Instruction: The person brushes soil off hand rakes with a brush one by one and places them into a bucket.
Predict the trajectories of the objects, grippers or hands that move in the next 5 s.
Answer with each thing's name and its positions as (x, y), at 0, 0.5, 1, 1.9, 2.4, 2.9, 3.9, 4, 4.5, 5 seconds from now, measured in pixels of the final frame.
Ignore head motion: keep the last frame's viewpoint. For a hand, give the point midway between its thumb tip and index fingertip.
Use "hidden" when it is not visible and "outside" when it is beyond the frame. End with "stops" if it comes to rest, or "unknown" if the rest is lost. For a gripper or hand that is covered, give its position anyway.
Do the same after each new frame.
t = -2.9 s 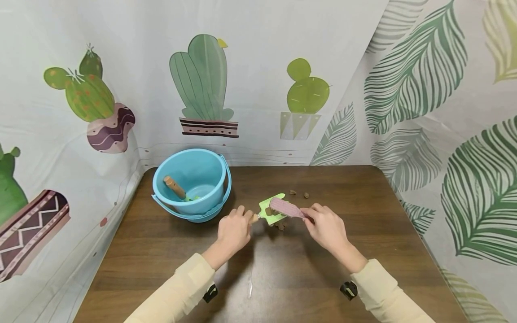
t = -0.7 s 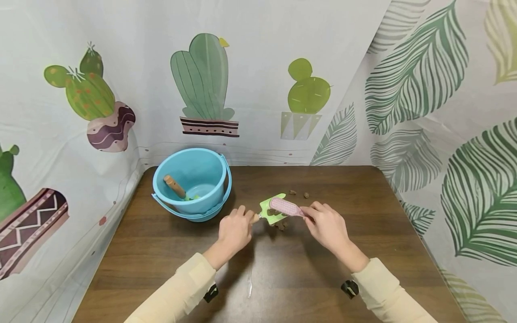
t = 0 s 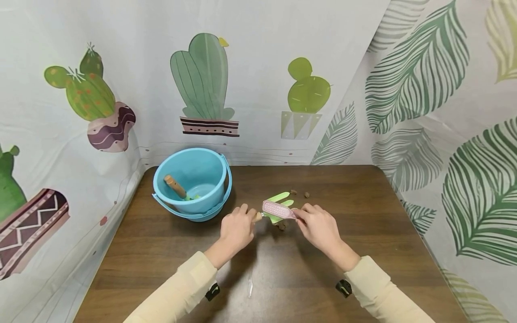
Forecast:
pink brush: (284, 212) (290, 213) (292, 214) (283, 213) (289, 213) (296, 211) (287, 211) (289, 211) (295, 211) (300, 212)
right hand: (298, 216) (304, 217) (307, 218) (296, 216) (302, 217) (310, 216) (300, 216) (302, 215) (309, 216) (314, 217)

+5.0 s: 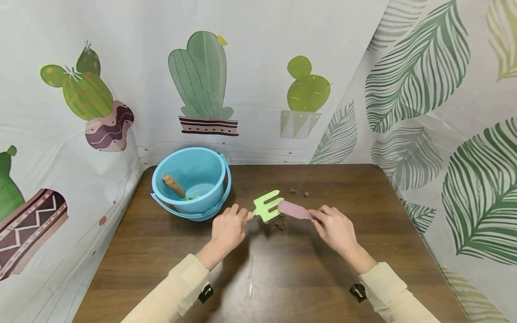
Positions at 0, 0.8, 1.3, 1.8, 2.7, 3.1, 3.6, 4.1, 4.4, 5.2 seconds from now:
left hand: (245, 220) (246, 220) (246, 220) (245, 220) (242, 221) (242, 221) (246, 222) (251, 223) (252, 224) (259, 225)

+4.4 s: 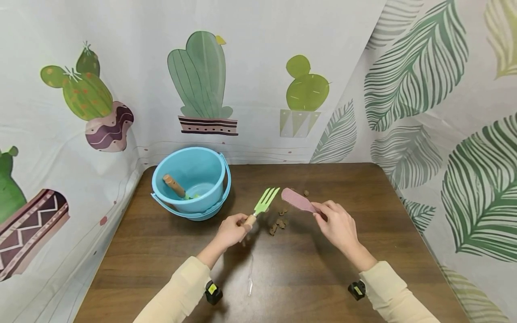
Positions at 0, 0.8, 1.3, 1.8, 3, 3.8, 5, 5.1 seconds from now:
pink brush: (302, 203) (299, 202) (293, 200) (283, 203) (275, 207) (285, 209) (280, 208) (285, 208)
left hand: (252, 223) (258, 224) (263, 223) (266, 225) stops
right hand: (316, 210) (313, 208) (306, 208) (296, 208) (289, 211) (297, 214) stops

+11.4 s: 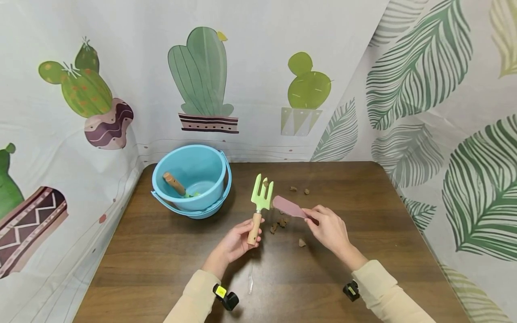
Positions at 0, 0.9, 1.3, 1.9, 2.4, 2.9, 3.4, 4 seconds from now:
green hand rake with wooden handle: (259, 207) (262, 209) (264, 211) (261, 210) (261, 212) (263, 215) stops
pink brush: (294, 209) (293, 206) (289, 206) (295, 207) (296, 202) (288, 198) (289, 199) (294, 197)
left hand: (262, 222) (264, 225) (265, 226) (262, 225) (261, 228) (262, 231) stops
right hand: (306, 216) (305, 213) (301, 212) (307, 213) (309, 208) (301, 204) (301, 204) (307, 203)

